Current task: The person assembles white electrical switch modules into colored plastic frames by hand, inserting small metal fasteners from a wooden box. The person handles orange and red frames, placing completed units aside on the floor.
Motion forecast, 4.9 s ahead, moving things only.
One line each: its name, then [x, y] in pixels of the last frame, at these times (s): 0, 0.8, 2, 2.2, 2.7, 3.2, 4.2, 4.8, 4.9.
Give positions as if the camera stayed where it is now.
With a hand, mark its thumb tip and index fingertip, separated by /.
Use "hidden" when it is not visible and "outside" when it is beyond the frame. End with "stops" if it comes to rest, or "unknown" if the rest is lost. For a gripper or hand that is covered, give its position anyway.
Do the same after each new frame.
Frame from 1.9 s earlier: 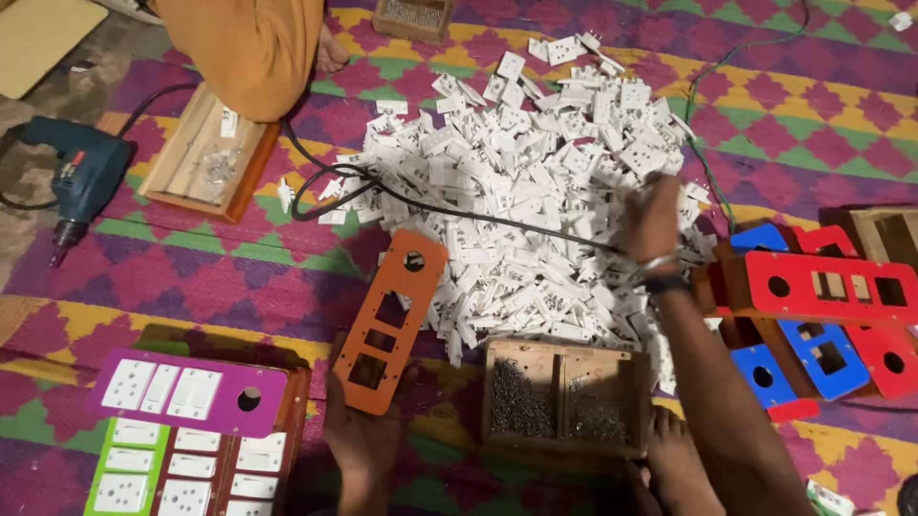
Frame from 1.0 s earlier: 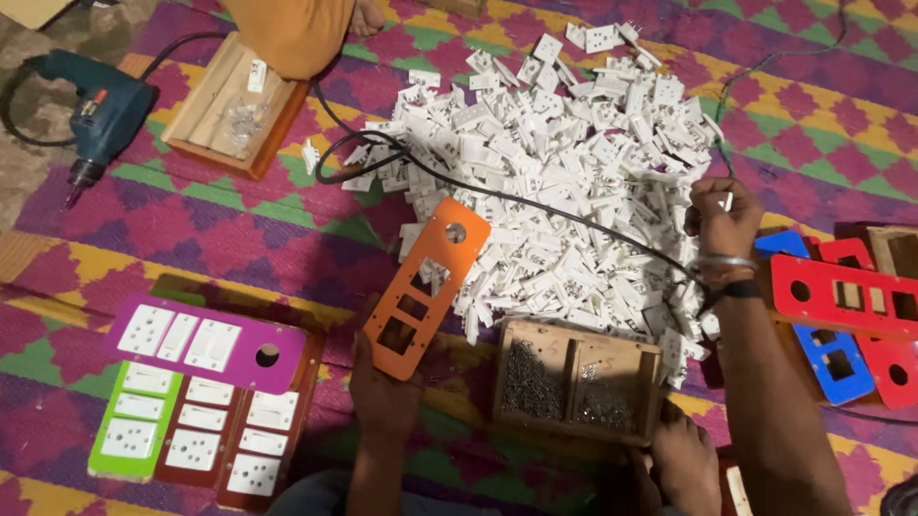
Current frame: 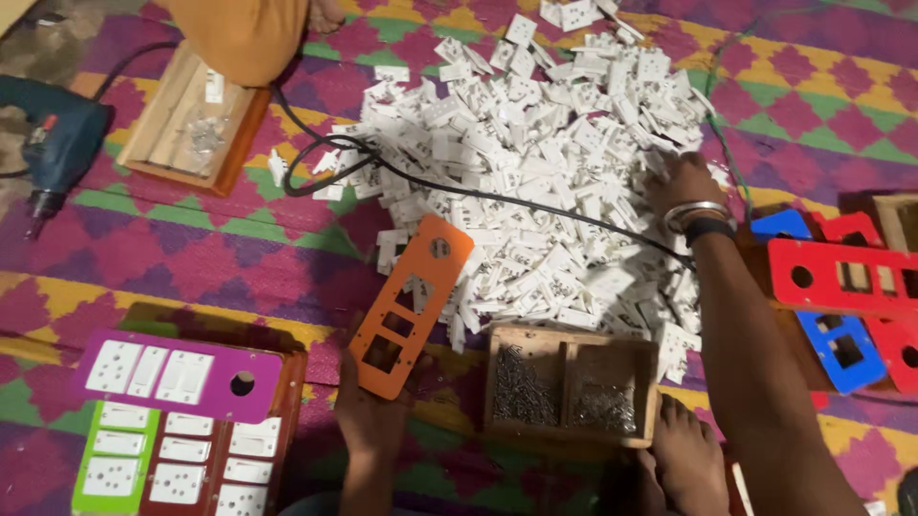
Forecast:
orange plastic switch frame: [412, 305] [530, 315] [559, 332] [548, 330] [484, 297] [496, 305] [488, 312] [495, 307] [508, 317]
white socket module: hidden [598, 350] [528, 372] [521, 371] [451, 348] [466, 353] [460, 354] [469, 346] [477, 356]
left hand: [343, 353]/[366, 316] [439, 350]/[477, 311] [482, 365]/[501, 320] [499, 373]/[510, 327] [451, 352]/[450, 313] [461, 357]/[458, 311] [452, 347]/[462, 335] [460, 346]/[467, 315] [468, 354]/[471, 316]
right hand: [636, 161]/[657, 143] [592, 379]/[592, 329] [549, 380]/[546, 379] [540, 380]/[544, 385] [540, 384]/[540, 360] [541, 385]/[539, 376] [490, 375]/[510, 371] [548, 370]/[539, 363] [553, 363]/[546, 356]

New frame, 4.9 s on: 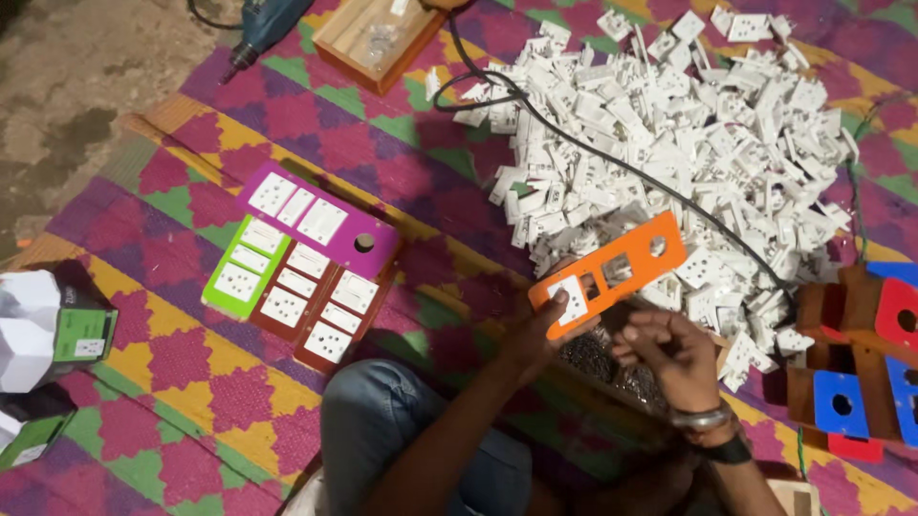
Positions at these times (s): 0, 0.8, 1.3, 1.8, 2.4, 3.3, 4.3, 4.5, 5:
orange plastic switch frame: [610, 274] [639, 299] [613, 274] [669, 291] [596, 250] [608, 259] [598, 254] stops
white socket module: [568, 300] [585, 327] [567, 302] [616, 318] [563, 287] [573, 297] stops
left hand: [563, 293]/[571, 265] [589, 322]/[601, 302] [561, 299]/[575, 275] [600, 344]/[607, 306] [548, 294]/[554, 291] [556, 310]/[562, 300] stops
right hand: [634, 332]/[629, 324] [600, 318]/[596, 311] [631, 310]/[620, 316] [666, 304]/[662, 321] [640, 363]/[642, 344] [642, 358]/[643, 353] [590, 309]/[587, 305] stops

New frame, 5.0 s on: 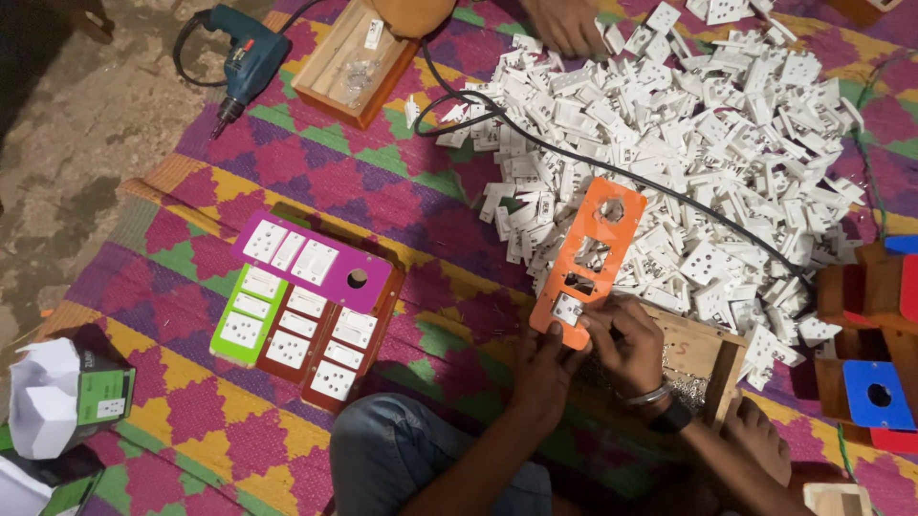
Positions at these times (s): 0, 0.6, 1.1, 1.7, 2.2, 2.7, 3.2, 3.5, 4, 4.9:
orange plastic switch frame: [590, 261] [575, 244] [581, 249] [585, 254] [600, 258] [595, 258] [585, 258] [584, 259] [586, 261] [596, 265]
right hand: [588, 320]/[592, 310] [568, 349]/[581, 295] [570, 347]/[565, 325] [614, 309]/[606, 311] [601, 317]/[596, 318] [592, 312]/[587, 310] [590, 310]/[589, 311] [587, 316]/[588, 309] [592, 321]/[592, 307] [578, 315]/[592, 317]

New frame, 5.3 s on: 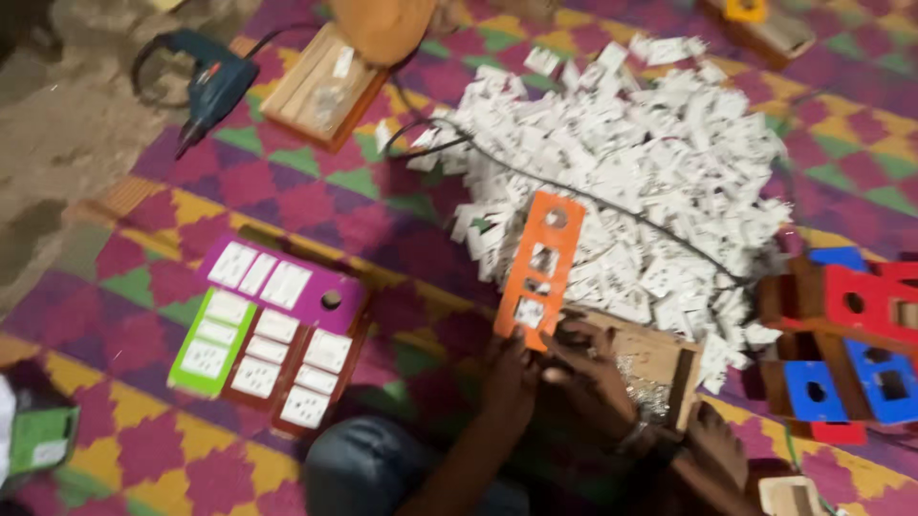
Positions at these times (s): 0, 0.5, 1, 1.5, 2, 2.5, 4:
orange plastic switch frame: [541, 268] [544, 265] [550, 266] [556, 276] [577, 283] [622, 310] [615, 305]
white socket module: [529, 312] [533, 311] [534, 307] [537, 313] [554, 322] [588, 355] hidden
left hand: [520, 331]/[524, 326] [521, 331]/[528, 320] [517, 324]/[526, 313] [526, 327]/[531, 313] [544, 332]/[551, 321] [576, 359]/[585, 347] [578, 355]/[584, 344]
right hand: [544, 376]/[544, 331] [550, 383]/[546, 348] [618, 375]/[618, 341] [610, 375]/[606, 332] [640, 377]/[630, 372] [603, 344]/[600, 336] [587, 339]/[591, 333]

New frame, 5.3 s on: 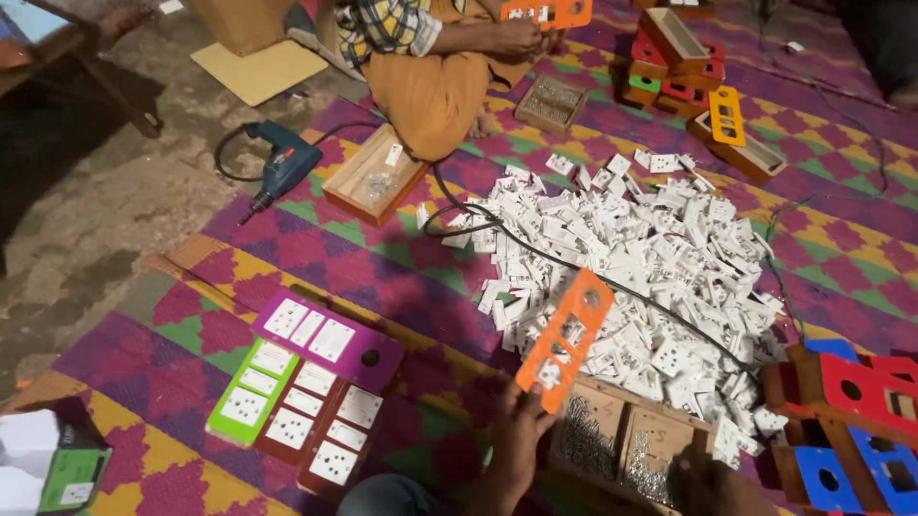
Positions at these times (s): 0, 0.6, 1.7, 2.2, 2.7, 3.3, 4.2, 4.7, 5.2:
orange plastic switch frame: [565, 338] [518, 310] [628, 350] [620, 407] [546, 335] [594, 367] [592, 376] [567, 349] [590, 373]
white socket module: [548, 374] [506, 352] [578, 379] [551, 417] [500, 372] [542, 390] [547, 396] [523, 378] [548, 397]
narrow white switch module: hidden hidden hidden hidden hidden [592, 388] [564, 388] [536, 367] [564, 388]
left hand: [535, 384]/[541, 373] [494, 363]/[500, 350] [568, 395]/[572, 368] [564, 443]/[550, 371] [525, 385]/[489, 338] [548, 408]/[532, 348] [555, 411]/[537, 353] [533, 402]/[510, 343] [553, 413]/[537, 356]
right hand: [687, 437]/[709, 450] [641, 458]/[660, 464] [654, 467]/[646, 466] [607, 434]/[591, 421] [607, 340]/[625, 343] [596, 396]/[601, 366] [578, 399]/[586, 391] [555, 447]/[553, 430] [598, 416]/[593, 406]

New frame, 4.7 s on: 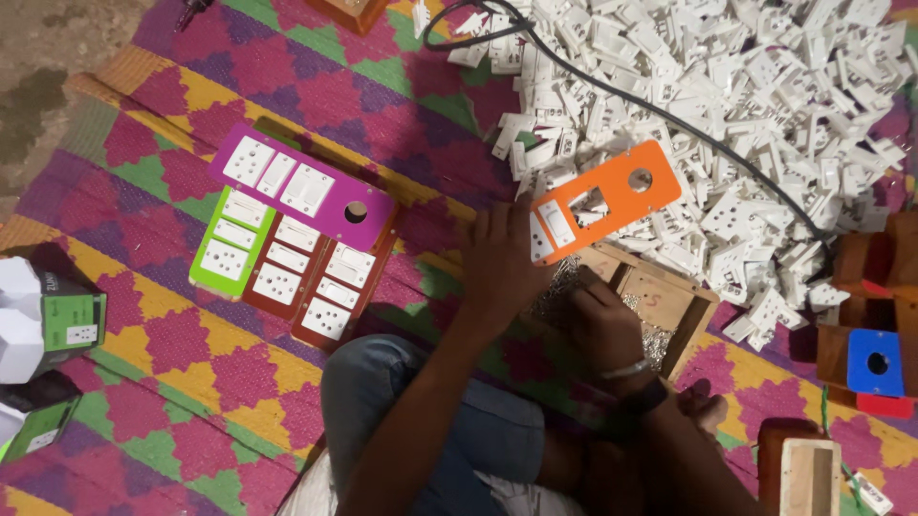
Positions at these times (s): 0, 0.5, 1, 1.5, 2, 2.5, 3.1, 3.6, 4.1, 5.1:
orange plastic switch frame: [597, 204] [621, 235] [626, 240] [598, 208] [618, 235] [632, 259] [642, 262] [635, 234] [638, 244] [600, 202]
white socket module: [538, 236] [566, 259] [574, 263] [544, 242] [564, 258] [580, 276] [587, 280] [571, 270] [566, 265] [558, 256]
narrow white switch module: [555, 224] [586, 250] [593, 254] [562, 230] [584, 249] [600, 269] [605, 279] [592, 254] [603, 258] [580, 228]
left hand: [547, 262]/[526, 195] [569, 275]/[558, 212] [576, 270]/[566, 216] [552, 256]/[531, 196] [565, 268]/[557, 213] [569, 260]/[577, 229] [582, 271]/[586, 236] [592, 289]/[574, 221] [596, 304]/[611, 267] [531, 232]/[567, 226]
right hand: [567, 307]/[567, 291] [621, 279]/[617, 268] [602, 272]/[617, 271] [558, 303]/[562, 290] [620, 280]/[613, 261] [624, 265]/[617, 253] [607, 254]/[626, 245] [652, 251]/[640, 266] [662, 249]/[651, 247] [693, 324]/[723, 328]

